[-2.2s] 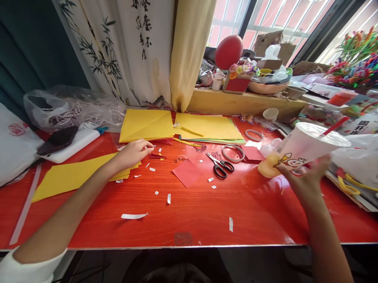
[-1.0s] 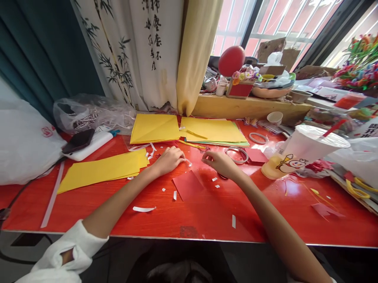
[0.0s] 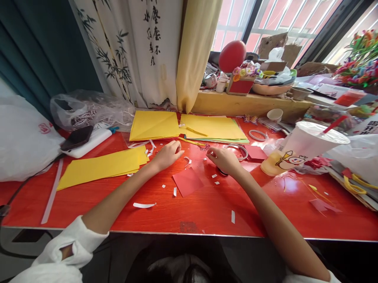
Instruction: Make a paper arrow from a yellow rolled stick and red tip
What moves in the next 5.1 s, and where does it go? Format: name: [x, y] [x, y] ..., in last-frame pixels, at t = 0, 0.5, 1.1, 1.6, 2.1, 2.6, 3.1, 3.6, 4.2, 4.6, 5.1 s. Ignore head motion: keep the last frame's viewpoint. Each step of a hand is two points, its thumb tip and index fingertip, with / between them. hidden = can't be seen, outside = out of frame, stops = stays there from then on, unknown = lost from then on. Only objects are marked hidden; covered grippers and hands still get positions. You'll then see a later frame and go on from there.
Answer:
red paper square: [188, 182] [188, 182] [188, 182] [188, 182] [188, 182] [187, 177] [195, 171] [194, 157] [197, 161] [196, 164] [201, 167]
left hand: [184, 152]/[180, 153] [171, 145]/[172, 146] [162, 151]/[159, 154] [156, 153]/[153, 157] [183, 174]/[175, 168] [184, 175]/[182, 170] [193, 160]/[196, 159] [190, 154]/[187, 154] [192, 153]/[198, 147] [194, 153]/[198, 151] [198, 158]/[201, 154]
right hand: [209, 154]/[208, 156] [199, 161]/[193, 159] [205, 151]/[199, 147] unknown

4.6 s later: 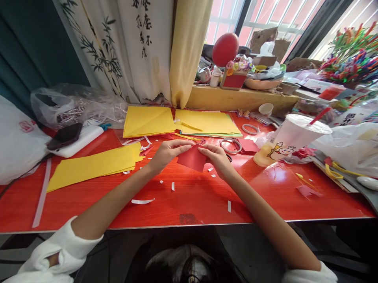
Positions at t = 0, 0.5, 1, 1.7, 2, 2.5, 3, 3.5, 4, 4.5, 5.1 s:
red paper square: [193, 158] [199, 160] [198, 151] [195, 149] [195, 147] [199, 150] [193, 155] [193, 156] [194, 158] stops
left hand: [191, 146]/[195, 145] [195, 152]/[198, 148] [194, 153]/[190, 153] [192, 149]/[195, 140] [190, 147]/[195, 137] [196, 148]/[204, 144] [194, 148]/[194, 145] [193, 149]/[192, 147] [193, 148]/[191, 152] [193, 149]/[190, 154] [193, 150]/[190, 155]
right hand: [201, 148]/[197, 152] [203, 144]/[199, 152] [214, 135]/[203, 138] [206, 146]/[199, 148] [203, 147]/[199, 150] [203, 146]/[199, 149] [197, 152]/[191, 150] [197, 150]/[204, 158] [196, 151]/[205, 159] stops

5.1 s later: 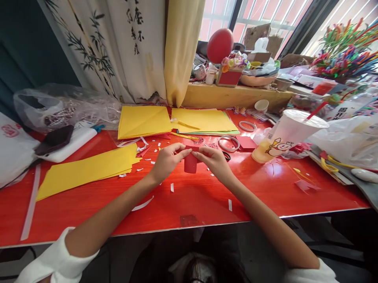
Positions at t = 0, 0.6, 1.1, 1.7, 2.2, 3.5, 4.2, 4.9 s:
red paper square: [191, 160] [191, 161] [190, 161] [191, 161] [192, 160] [196, 155] [188, 164] [189, 169]
left hand: [192, 150]/[188, 156] [190, 150]/[186, 158] [191, 151]/[188, 156] [190, 150]/[188, 156] [193, 153]/[187, 161] [197, 165]/[190, 166] [190, 150]/[188, 157] [193, 158]/[191, 163]

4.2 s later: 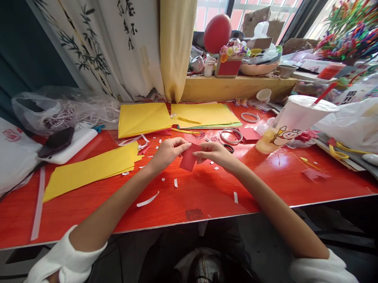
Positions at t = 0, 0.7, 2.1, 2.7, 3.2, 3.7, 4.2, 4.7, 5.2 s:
red paper square: [190, 157] [192, 162] [194, 163] [195, 166] [210, 149] [201, 155] [200, 150] [195, 150] [196, 154]
left hand: [192, 143]/[190, 151] [195, 151]/[193, 157] [195, 151]/[192, 154] [196, 158]/[191, 161] [200, 172]/[195, 176] [203, 171]/[205, 151] [199, 159]/[200, 147] [194, 148]/[197, 140] [193, 147]/[194, 139]
right hand: [192, 153]/[197, 156] [195, 148]/[198, 154] [194, 147]/[201, 155] [193, 149]/[198, 157] [211, 132]/[214, 142] [203, 137]/[202, 149] [199, 143]/[197, 135] [201, 145]/[196, 130] [201, 144]/[197, 146]

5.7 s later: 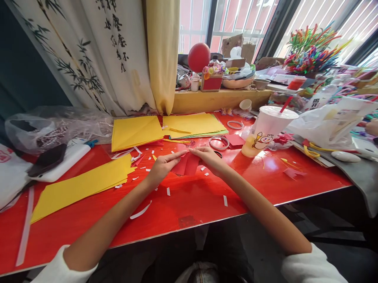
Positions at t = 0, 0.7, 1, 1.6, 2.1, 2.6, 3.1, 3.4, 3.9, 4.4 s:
red paper square: [187, 163] [186, 164] [187, 166] [186, 167] [186, 168] stops
left hand: [182, 159]/[186, 150] [185, 162]/[187, 154] [185, 160]/[183, 156] [185, 161]/[185, 167] stops
right hand: [189, 149]/[188, 157] [187, 152]/[187, 160] [186, 155]/[187, 160] [186, 155]/[183, 160] [185, 156]/[185, 160] [186, 156]/[185, 160] [185, 158]/[184, 161] stops

